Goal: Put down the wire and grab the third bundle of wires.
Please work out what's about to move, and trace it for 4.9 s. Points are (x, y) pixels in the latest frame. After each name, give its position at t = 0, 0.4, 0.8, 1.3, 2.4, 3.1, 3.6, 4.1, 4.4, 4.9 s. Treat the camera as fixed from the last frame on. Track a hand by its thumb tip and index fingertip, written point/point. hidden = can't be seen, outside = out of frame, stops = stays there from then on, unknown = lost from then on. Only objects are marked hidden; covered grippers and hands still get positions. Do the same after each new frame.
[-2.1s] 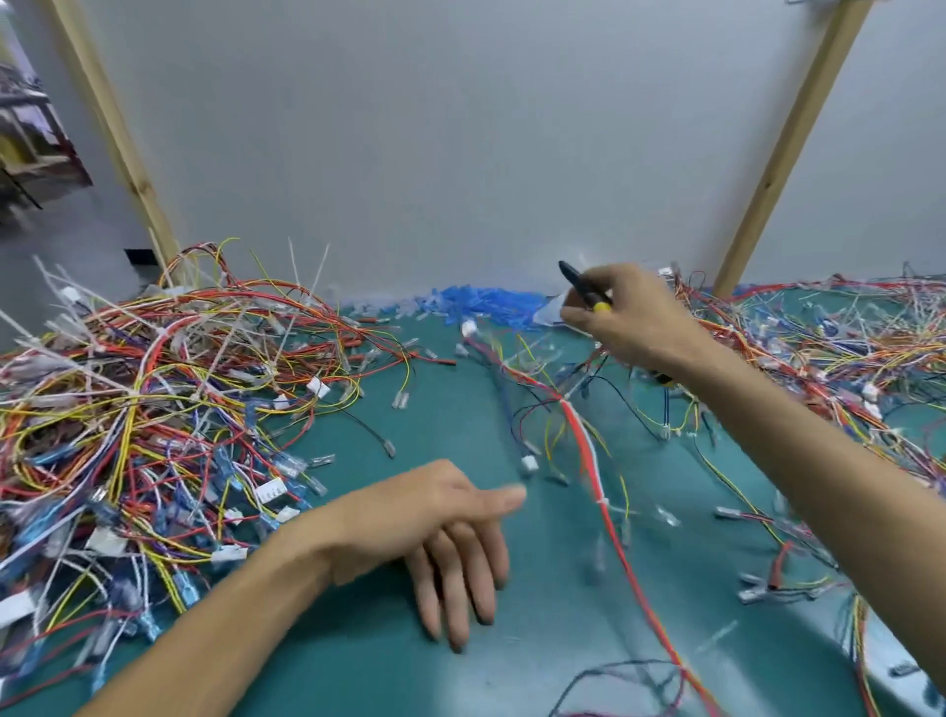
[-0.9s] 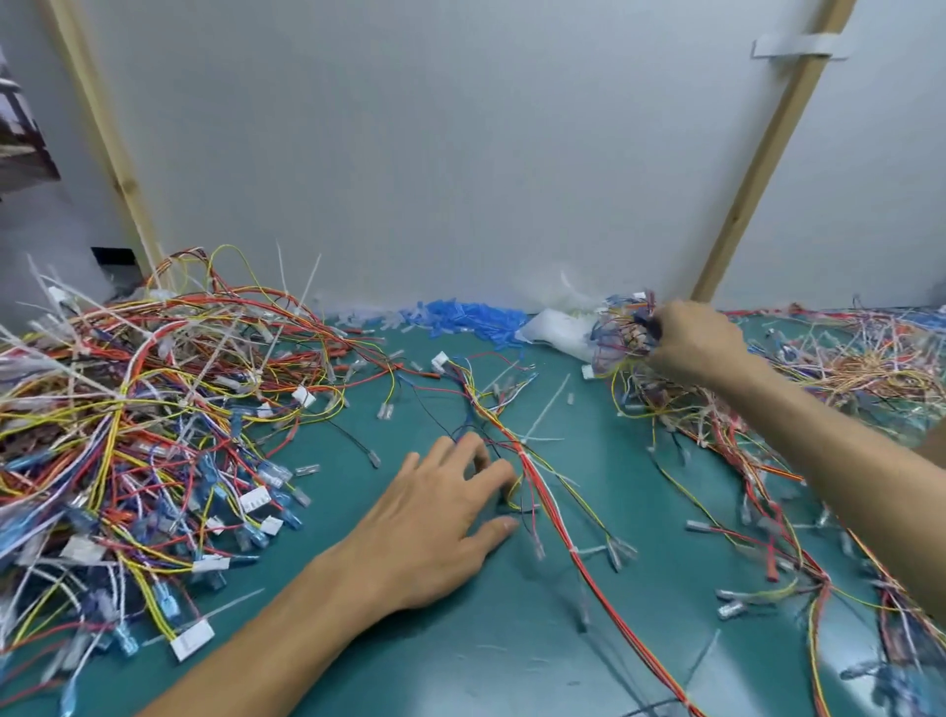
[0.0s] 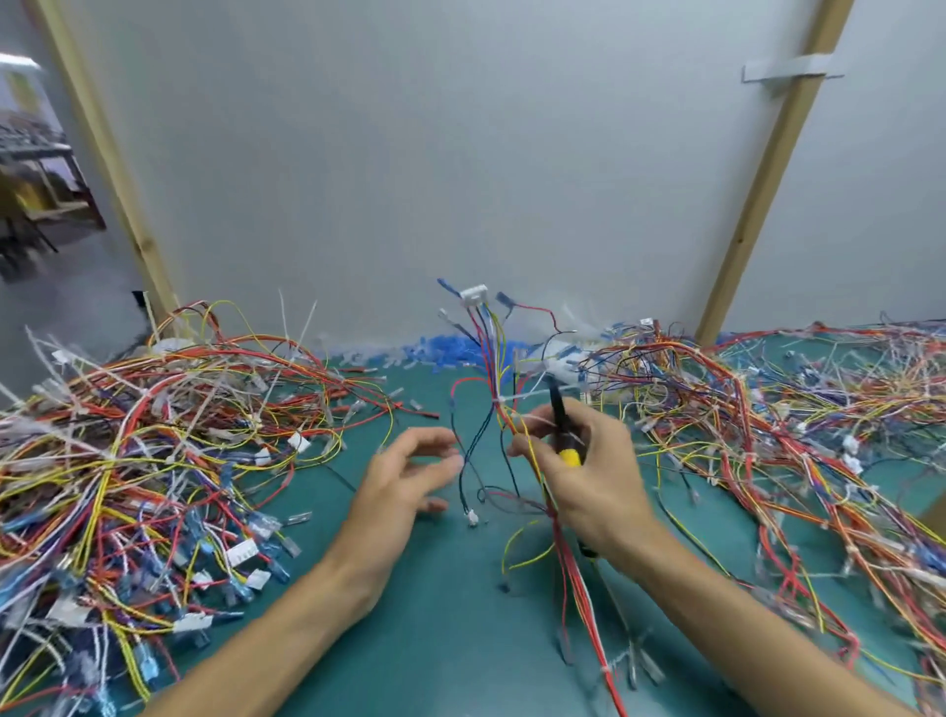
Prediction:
yellow and black cutting pliers: (566, 445) (562, 460) (588, 453) (587, 460) (525, 490) (648, 414) (627, 424) (602, 448) (538, 499) (590, 448)
zip-tied multicolored wire harness: (557, 525) (530, 536) (510, 535) (482, 547) (516, 566) (588, 503) (502, 462) (544, 532) (503, 573) (497, 535)
left hand: (463, 462)/(464, 444) (471, 451)/(465, 430) (459, 429)/(450, 398) (445, 422)/(445, 405) (471, 440)/(459, 392) (558, 570)/(584, 561) (467, 455)/(473, 463) (451, 439)/(482, 432) (428, 423)/(445, 421) (429, 423)/(428, 433)
right hand: (517, 441)/(521, 436) (520, 437)/(534, 441) (533, 427)/(551, 433) (529, 431)/(559, 453) (478, 487)/(496, 502) (598, 387)/(607, 392) (578, 398)/(591, 408) (543, 435)/(549, 443) (492, 489)/(507, 501) (536, 458)/(553, 448)

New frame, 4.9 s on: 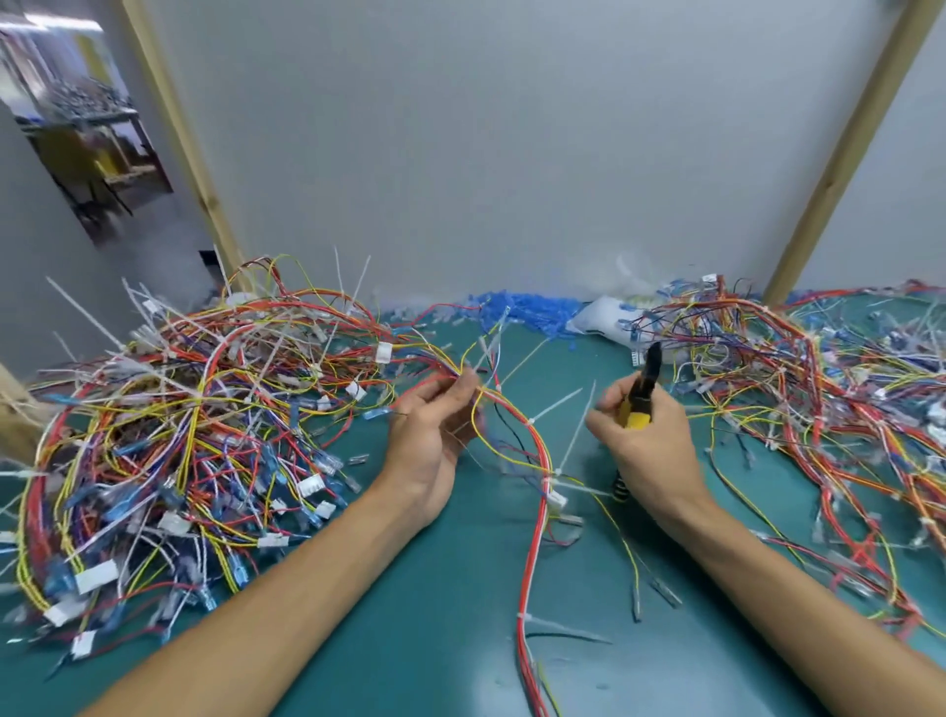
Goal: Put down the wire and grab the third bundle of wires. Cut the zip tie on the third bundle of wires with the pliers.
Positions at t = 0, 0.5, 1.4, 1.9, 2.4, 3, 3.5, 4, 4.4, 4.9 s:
yellow and black cutting pliers: (640, 407) (630, 373) (573, 436) (566, 439) (563, 439) (555, 439) (560, 436) (565, 433) (571, 426) (563, 442)
zip-tied multicolored wire harness: (545, 480) (537, 493) (566, 488) (570, 508) (569, 507) (561, 502) (571, 506) (575, 508) (577, 499) (575, 513)
left hand: (478, 376)/(477, 386) (482, 382)/(482, 394) (503, 402)/(505, 402) (512, 414)/(515, 416) (506, 415)/(510, 425) (497, 414)/(501, 425) (494, 417)/(502, 412) (516, 413)/(429, 360) (491, 404)/(472, 374) (510, 423)/(466, 379)
right hand: (583, 414)/(602, 405) (595, 381)/(600, 389) (556, 456)/(600, 462) (566, 483)/(576, 474) (566, 481)/(568, 473) (561, 493)/(547, 464) (553, 480)/(537, 455) (560, 474)/(557, 459) (567, 470)/(560, 453) (571, 461)/(564, 448)

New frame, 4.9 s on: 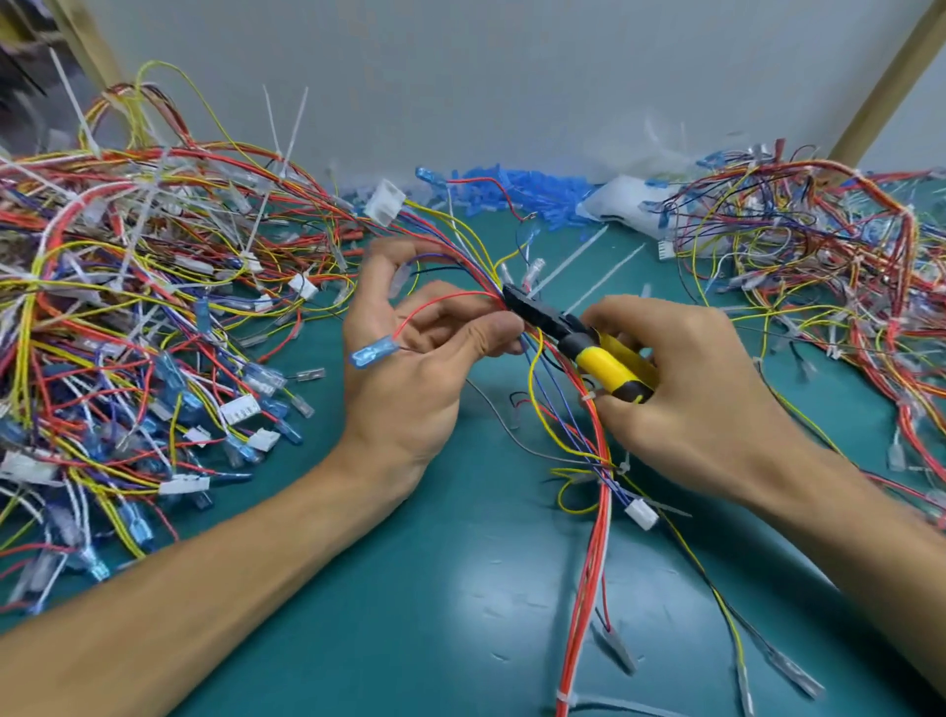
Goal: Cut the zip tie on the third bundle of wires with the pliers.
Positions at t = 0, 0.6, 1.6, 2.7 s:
yellow and black cutting pliers: (585, 350) (586, 352) (603, 332) (621, 321)
zip-tied multicolored wire harness: (602, 444) (599, 447) (530, 445) (511, 441)
left hand: (514, 325)/(452, 261) (519, 286)/(432, 212) (524, 321)/(507, 337) (541, 340)/(558, 323)
right hand: (597, 377)/(586, 359) (597, 390)/(612, 370) (622, 425)/(582, 379) (656, 346)/(638, 312)

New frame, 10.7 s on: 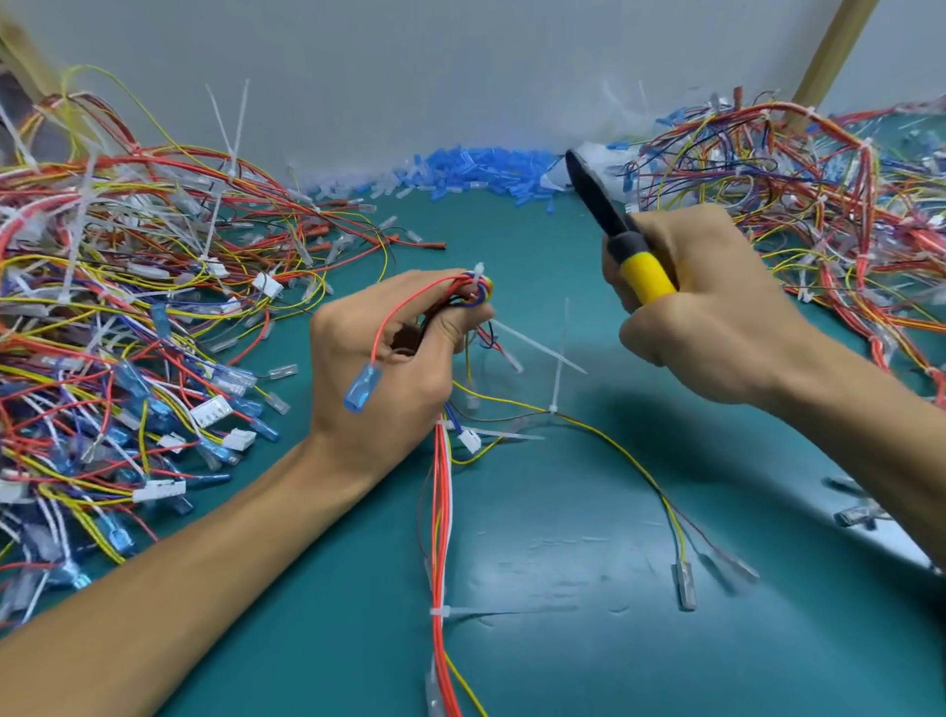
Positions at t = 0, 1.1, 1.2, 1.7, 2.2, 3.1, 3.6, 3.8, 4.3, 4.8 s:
yellow and black cutting pliers: (636, 259) (622, 260) (621, 275) (637, 244) (587, 290) (615, 270) (612, 260) (618, 270) (648, 228) (642, 247)
zip-tied multicolored wire harness: (443, 421) (459, 398) (467, 409) (469, 413) (471, 418) (485, 421) (499, 424) (500, 432) (525, 370) (504, 404)
left hand: (472, 293)/(474, 280) (474, 278)/(474, 284) (494, 293)/(490, 284) (524, 320)/(492, 269) (498, 318)/(493, 299) (489, 298)/(505, 275) (499, 318)/(501, 314) (495, 320)/(500, 316) (416, 263)/(372, 207) (530, 335)/(506, 245)
right hand: (641, 327)/(659, 286) (556, 270)/(558, 260) (562, 266)/(566, 267) (588, 261)/(585, 250) (542, 315)/(540, 300) (551, 307)/(560, 323) (545, 316)/(569, 321) (556, 289)/(564, 281) (577, 264)/(583, 269) (564, 290)/(565, 295)

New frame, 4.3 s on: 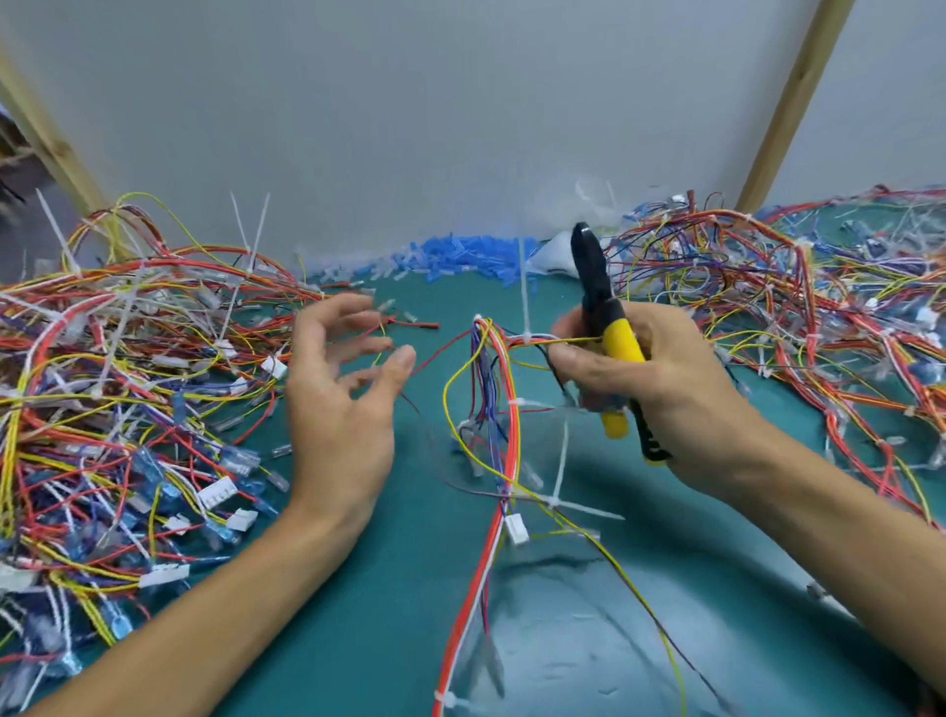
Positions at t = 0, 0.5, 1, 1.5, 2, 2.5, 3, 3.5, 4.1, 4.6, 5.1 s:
yellow and black cutting pliers: (612, 328) (607, 345) (583, 360) (584, 364) (637, 321) (601, 314) (562, 368) (561, 389) (562, 372) (551, 381) (545, 399)
zip-tied multicolored wire harness: (511, 451) (493, 484) (450, 478) (441, 481) (430, 472) (415, 473) (419, 481) (417, 477) (429, 483) stops
left hand: (413, 350)/(375, 305) (515, 420)/(492, 340) (483, 377)/(482, 399) (473, 379)/(467, 396) (456, 362)/(460, 381) (431, 360)/(442, 385) (450, 370)/(454, 388) (441, 352)/(434, 397) (449, 369)/(446, 384) (451, 373)/(453, 382) (443, 370)/(445, 381)
right hand: (554, 357)/(559, 361) (543, 380)/(544, 386) (538, 393)/(550, 399) (544, 395)/(581, 351) (587, 364)/(578, 343) (585, 365)/(591, 340) (593, 396)/(559, 366) (601, 458)/(575, 443) (594, 430)/(563, 404) (579, 411)/(559, 371) (569, 425)/(581, 406)

